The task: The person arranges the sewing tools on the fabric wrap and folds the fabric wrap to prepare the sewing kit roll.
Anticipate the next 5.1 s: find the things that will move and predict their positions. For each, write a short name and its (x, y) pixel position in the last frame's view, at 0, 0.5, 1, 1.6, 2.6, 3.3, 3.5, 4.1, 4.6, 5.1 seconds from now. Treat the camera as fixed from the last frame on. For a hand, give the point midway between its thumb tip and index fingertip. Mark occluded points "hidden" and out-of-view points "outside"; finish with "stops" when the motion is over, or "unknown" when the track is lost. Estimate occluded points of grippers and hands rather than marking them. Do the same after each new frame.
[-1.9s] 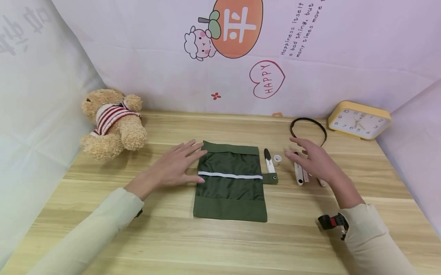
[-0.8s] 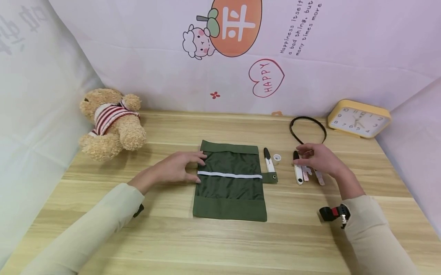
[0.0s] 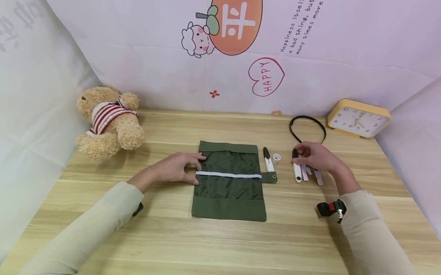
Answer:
white thread snips with black cap: (297, 166) (297, 164) (296, 156) (294, 153) (277, 140) (259, 140) (254, 141) (238, 144) (227, 146) (220, 148)
right hand: (296, 155) (298, 153) (298, 143) (296, 139) (281, 125) (264, 124) (259, 125) (242, 128) (230, 132) (224, 133)

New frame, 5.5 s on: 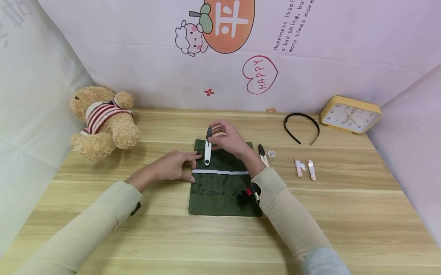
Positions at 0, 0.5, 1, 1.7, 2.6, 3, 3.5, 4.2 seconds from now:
white thread snips with black cap: (208, 146) (204, 149) (202, 153) (202, 157) (200, 163) (200, 168) (199, 171) (199, 172)
right hand: (213, 132) (209, 135) (208, 140) (208, 145) (205, 151) (204, 155) (204, 158) (208, 156)

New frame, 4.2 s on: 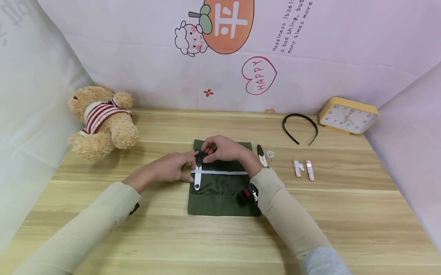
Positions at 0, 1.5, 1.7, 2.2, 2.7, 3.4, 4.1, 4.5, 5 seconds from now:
small cream thread spool: (270, 155) (270, 155) (270, 155) (270, 155) (270, 156) (271, 152) (248, 155) (233, 156) (221, 156)
left hand: (198, 177) (211, 173) (211, 175) (210, 177) stops
right hand: (207, 156) (273, 146) (275, 148) (274, 152) (272, 157) (273, 152) (252, 152) (237, 154) (225, 153)

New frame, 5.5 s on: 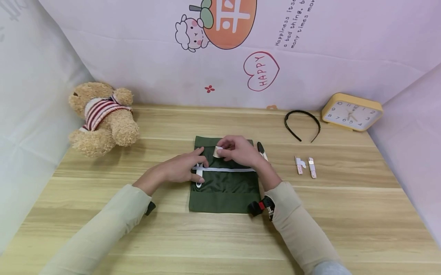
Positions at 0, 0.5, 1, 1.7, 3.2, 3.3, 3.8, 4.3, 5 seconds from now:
small cream thread spool: (218, 152) (213, 154) (213, 160) (212, 164) stops
left hand: (210, 176) (210, 175) (209, 175) (209, 175) (211, 173) (211, 172) (217, 168) (222, 167) (222, 169)
right hand: (221, 150) (217, 151) (216, 159) (215, 161) (216, 161) (219, 158) (241, 149) (260, 145) (263, 148)

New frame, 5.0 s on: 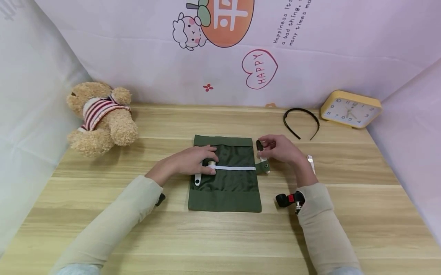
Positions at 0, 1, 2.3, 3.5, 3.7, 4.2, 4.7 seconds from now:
white thread snips with black cap: (263, 156) (265, 151) (250, 139) (226, 145) (225, 148) (224, 156) (223, 163)
right hand: (262, 147) (266, 139) (254, 124) (232, 132) (231, 134) (229, 142) (227, 149)

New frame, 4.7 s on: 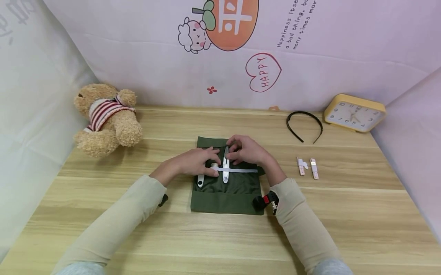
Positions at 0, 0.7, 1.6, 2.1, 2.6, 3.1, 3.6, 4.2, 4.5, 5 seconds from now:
white thread snips with black cap: (226, 165) (226, 173) stops
right hand: (230, 151) (229, 159) (236, 154) (260, 148) (284, 146) (302, 148) (304, 155) (301, 159) stops

